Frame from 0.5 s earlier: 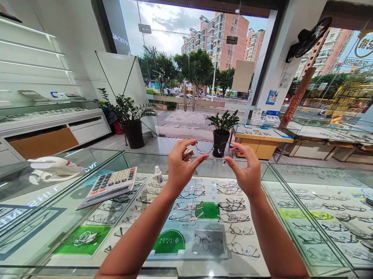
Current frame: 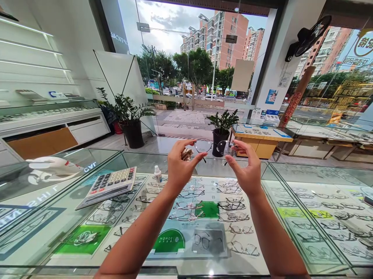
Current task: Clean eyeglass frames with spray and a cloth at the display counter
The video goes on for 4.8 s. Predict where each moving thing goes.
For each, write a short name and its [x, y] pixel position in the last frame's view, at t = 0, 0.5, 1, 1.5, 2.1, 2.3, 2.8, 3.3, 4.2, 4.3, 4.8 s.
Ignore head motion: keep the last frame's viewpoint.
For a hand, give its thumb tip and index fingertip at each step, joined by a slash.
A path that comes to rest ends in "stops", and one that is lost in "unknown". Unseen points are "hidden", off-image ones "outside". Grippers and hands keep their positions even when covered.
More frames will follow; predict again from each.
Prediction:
small gold-brown spray bottle: [186, 154] [186, 154] [186, 155] [186, 156] [187, 154] [187, 155] [188, 160] [192, 159] [190, 162] [190, 162] [194, 161]
right hand: [226, 156]/[233, 142] [227, 155]/[233, 144] [226, 155]/[230, 144] [227, 154]/[230, 144] [227, 155]/[231, 144] [228, 155]/[233, 143] [234, 152]/[234, 144] [238, 150]/[237, 149] stops

